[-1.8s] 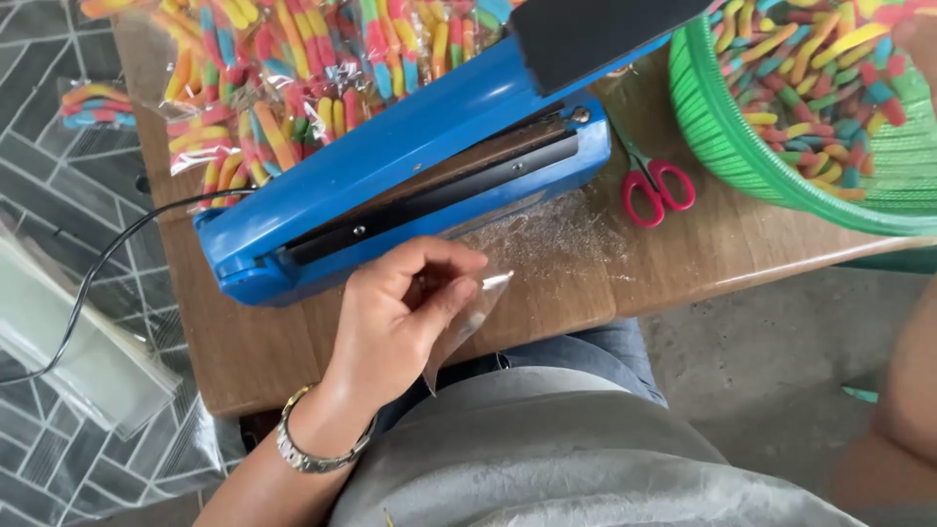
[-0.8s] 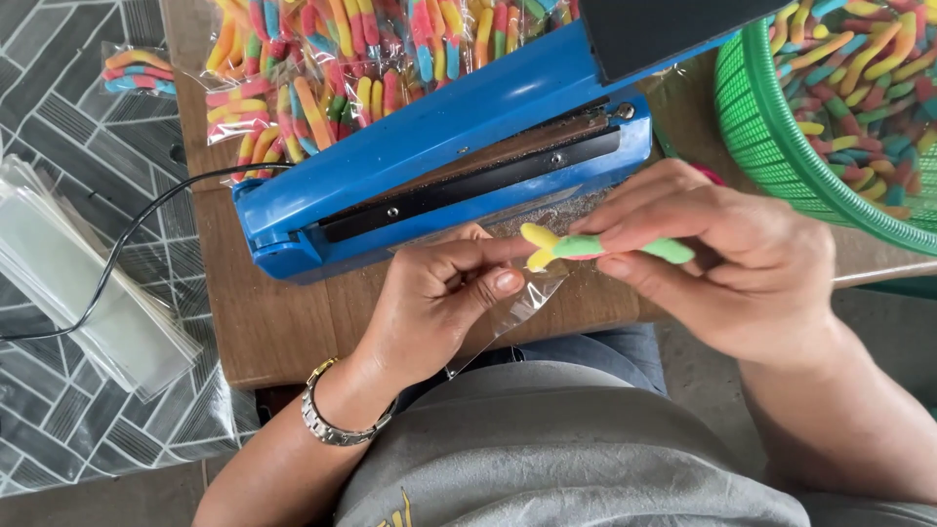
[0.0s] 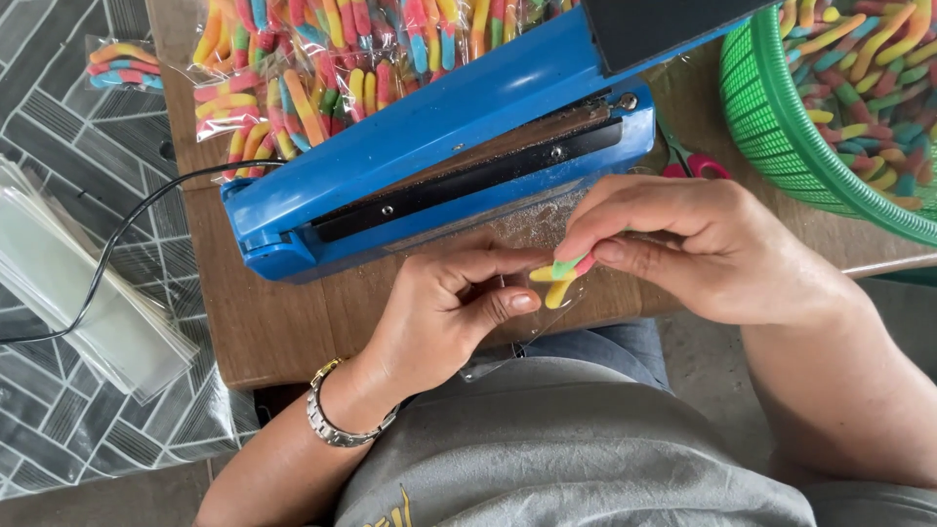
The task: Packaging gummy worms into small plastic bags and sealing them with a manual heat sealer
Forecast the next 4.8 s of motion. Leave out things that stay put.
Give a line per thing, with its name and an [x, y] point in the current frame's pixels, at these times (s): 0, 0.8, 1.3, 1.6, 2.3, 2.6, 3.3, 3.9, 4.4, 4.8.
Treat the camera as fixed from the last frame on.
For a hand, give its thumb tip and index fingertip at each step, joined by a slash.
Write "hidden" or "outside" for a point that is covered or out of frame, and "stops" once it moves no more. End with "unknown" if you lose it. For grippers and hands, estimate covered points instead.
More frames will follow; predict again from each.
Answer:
small clear plastic bag: [534, 310] [519, 308] [522, 297] [511, 293] [532, 286] [531, 296] [537, 291] [515, 271] [501, 276] [468, 206]
bunch of green, red and yellow gummy worms: [565, 274] [551, 265] [527, 268] [514, 271] [532, 268] [530, 281] [537, 284] [515, 270] [507, 287] [468, 212]
left hand: [536, 294]/[557, 258] [535, 275]/[527, 240] [536, 272]/[527, 237] [527, 266]/[511, 219] [539, 296]/[539, 255] [539, 298]/[538, 249] [550, 320]/[549, 296] [535, 298]/[519, 251] [481, 282]/[493, 260] [493, 250]/[507, 255]
right hand: [600, 249]/[563, 250] [544, 264]/[544, 240] [541, 252]/[530, 243] [531, 247]/[521, 244] [534, 259]/[544, 226] [535, 268]/[530, 246] [540, 246]/[547, 248] [532, 257]/[542, 247] [518, 233]/[520, 232] [480, 250]/[483, 219]

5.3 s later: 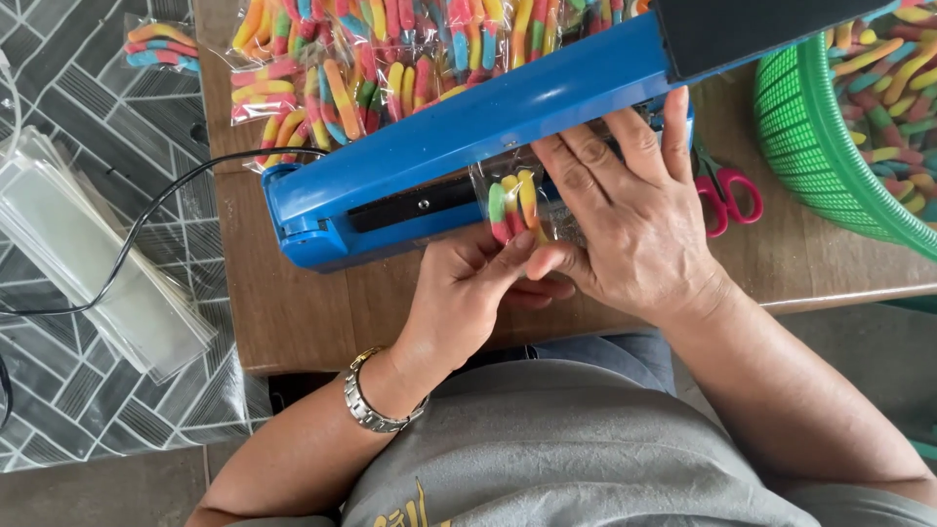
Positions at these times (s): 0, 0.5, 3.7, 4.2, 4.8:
small clear plastic bag: [514, 202] [497, 215] [510, 216] stops
bunch of green, red and yellow gummy worms: [514, 208] [499, 220] [510, 219] stops
blue heat sealer lever with black grip: [545, 92] [545, 92] hidden hidden [511, 141]
left hand: [533, 239]/[554, 259] [528, 243]/[525, 276] [533, 279]/[530, 274] [537, 280]/[547, 278] [540, 283]/[551, 262]
right hand: [525, 277]/[532, 134] [498, 311]/[474, 168] unknown

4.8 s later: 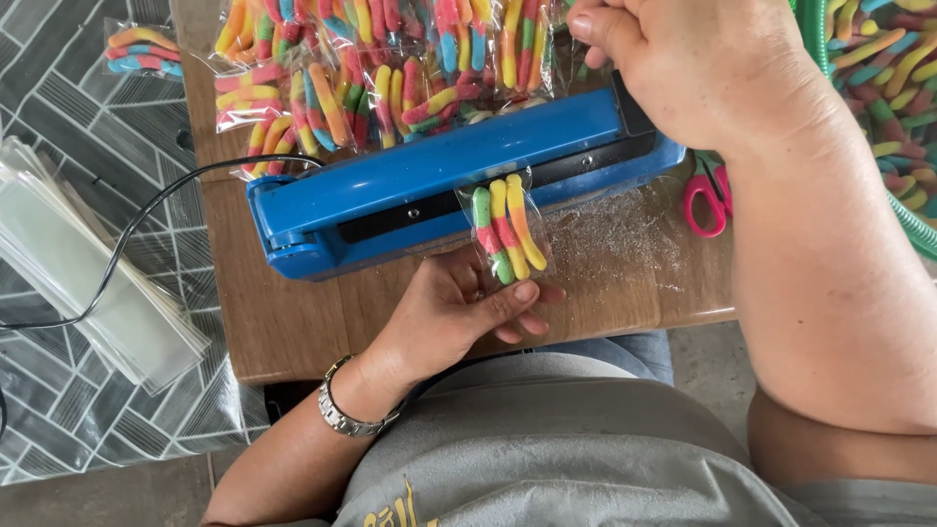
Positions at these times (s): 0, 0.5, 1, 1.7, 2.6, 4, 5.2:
blue heat sealer lever with black grip: [505, 143] [498, 132] [518, 112] [481, 111] stops
left hand: [535, 292]/[546, 268] [540, 292]/[544, 261] [533, 292]/[532, 264] [519, 279]/[532, 277] [517, 266]/[531, 266] [329, 342]/[346, 329] unknown
right hand: [588, 11]/[600, 36] outside/[601, 31] outside [471, 316]/[456, 162] [498, 159]/[510, 166] [926, 68]/[858, 41] [621, 306]/[627, 257]

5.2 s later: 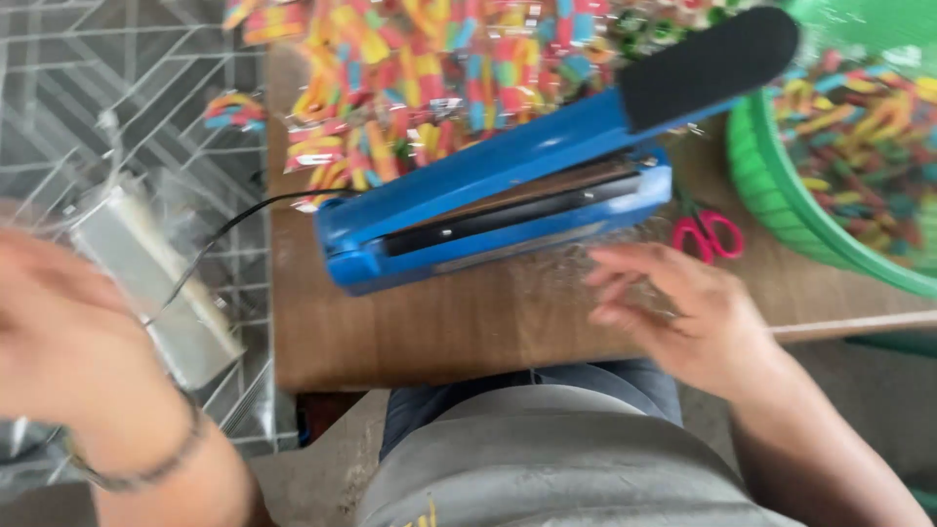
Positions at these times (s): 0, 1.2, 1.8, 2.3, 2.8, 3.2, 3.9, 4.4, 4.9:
small clear plastic bag: hidden [569, 269] [613, 269] [586, 283] [579, 280] [548, 288] [595, 296] [562, 279] [529, 305]
stack of empty clear plastic bags: [158, 285] [158, 285] [122, 285] [126, 278] [124, 265] [277, 260] [249, 296] [272, 217] [257, 222]
right hand: [603, 302]/[604, 259] [616, 295]/[601, 283] [677, 257]/[684, 247] [633, 272]/[633, 275] [627, 285]/[623, 283] [596, 294]/[590, 287] [643, 294]/[630, 289] [631, 316]/[620, 303] [614, 313]/[578, 312]

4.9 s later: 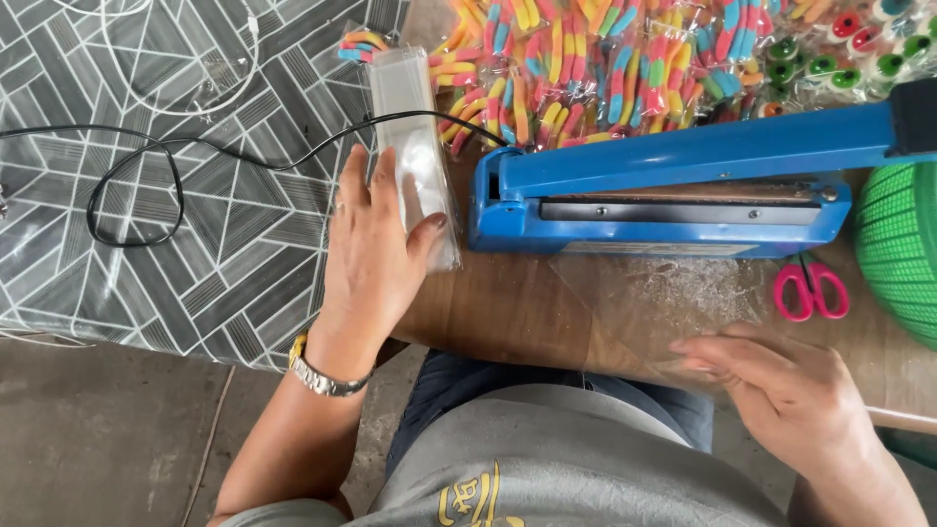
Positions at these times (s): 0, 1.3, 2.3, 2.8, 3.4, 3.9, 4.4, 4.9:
small clear plastic bag: [637, 322] [767, 319] [728, 325] [708, 328] [758, 341] [714, 368] [693, 355] [726, 347]
stack of empty clear plastic bags: [414, 161] [433, 168] stops
left hand: [443, 225]/[392, 152] [743, 320]/[731, 329] [746, 372]/[786, 373] [684, 344]/[761, 270] [766, 329]/[746, 330] [724, 357]/[729, 356] [722, 339]/[712, 340] outside/[865, 515]
right hand: [726, 357]/[692, 345] [802, 325]/[805, 355] [715, 409]/[761, 317] [705, 360]/[723, 316] [800, 304]/[804, 304] outside outside outside

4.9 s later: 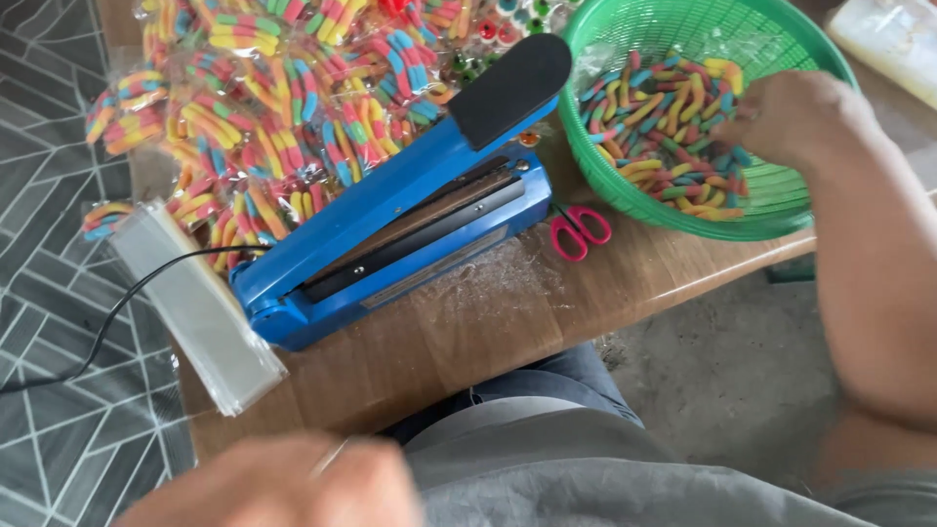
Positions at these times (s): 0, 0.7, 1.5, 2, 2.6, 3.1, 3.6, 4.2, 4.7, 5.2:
small clear plastic bag: [484, 338] [501, 311] [464, 329] [458, 323] [479, 303] [474, 317] [497, 298] [491, 285] [489, 295] [479, 288]
bunch of blue, pink and yellow gummy worms: hidden hidden hidden hidden [629, 170] [540, 244] [537, 241] [526, 242] [495, 265] [477, 274]
left hand: [427, 447]/[414, 501] [522, 300]/[520, 308] [486, 283]/[493, 274] [479, 272]/[488, 265] [487, 276]/[506, 275] [497, 295]/[510, 271] [496, 284]/[498, 250] [500, 291]/[507, 270] [503, 286]/[504, 280] [494, 287]/[459, 219]
right hand: [709, 148]/[748, 134] [714, 154]/[757, 140] [691, 104]/[710, 102] [668, 133]/[668, 101] [638, 198]/[601, 156] [550, 277]/[506, 250] [535, 243]/[501, 245] [526, 252]/[491, 227] [500, 266]/[484, 246] [493, 248]/[471, 231]

